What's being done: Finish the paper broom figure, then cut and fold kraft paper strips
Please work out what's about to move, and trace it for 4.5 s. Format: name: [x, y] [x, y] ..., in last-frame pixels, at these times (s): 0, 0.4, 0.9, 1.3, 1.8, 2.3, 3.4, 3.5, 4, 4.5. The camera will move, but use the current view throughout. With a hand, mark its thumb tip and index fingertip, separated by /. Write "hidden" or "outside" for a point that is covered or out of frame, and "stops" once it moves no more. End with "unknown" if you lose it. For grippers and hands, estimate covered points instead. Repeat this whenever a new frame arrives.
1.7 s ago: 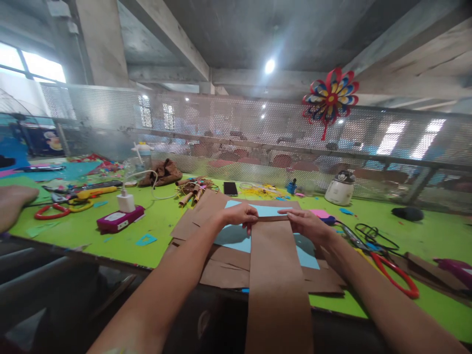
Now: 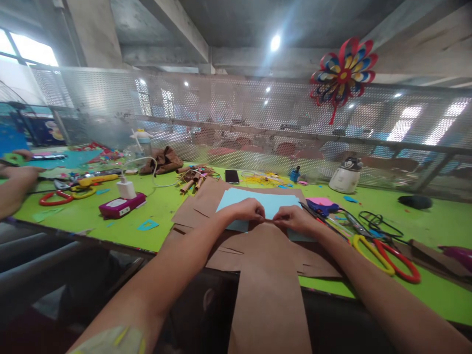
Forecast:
long brown kraft paper strip: [269, 287] [269, 290] [268, 292] [268, 295] [267, 287] [286, 276] [285, 271] [287, 269] [290, 270] [277, 271]
left hand: [261, 221]/[262, 222] [260, 222]/[261, 222] [251, 219]/[257, 222] [250, 220]/[256, 222] [262, 211]/[257, 215] [269, 208]/[262, 217] stops
right hand: [275, 223]/[274, 225] [275, 223]/[274, 226] [281, 224]/[280, 229] [286, 228]/[283, 231] [282, 221]/[282, 224] [281, 210]/[281, 216] [282, 205]/[281, 210] [283, 204]/[282, 209] [284, 209]/[282, 213] [282, 209]/[286, 219]

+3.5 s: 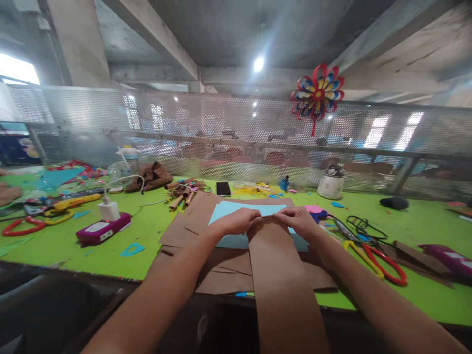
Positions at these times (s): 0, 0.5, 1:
long brown kraft paper strip: [283, 285] [286, 286] [273, 288]
right hand: [275, 216]/[274, 221] [276, 221]/[275, 225] [274, 221]/[279, 231]

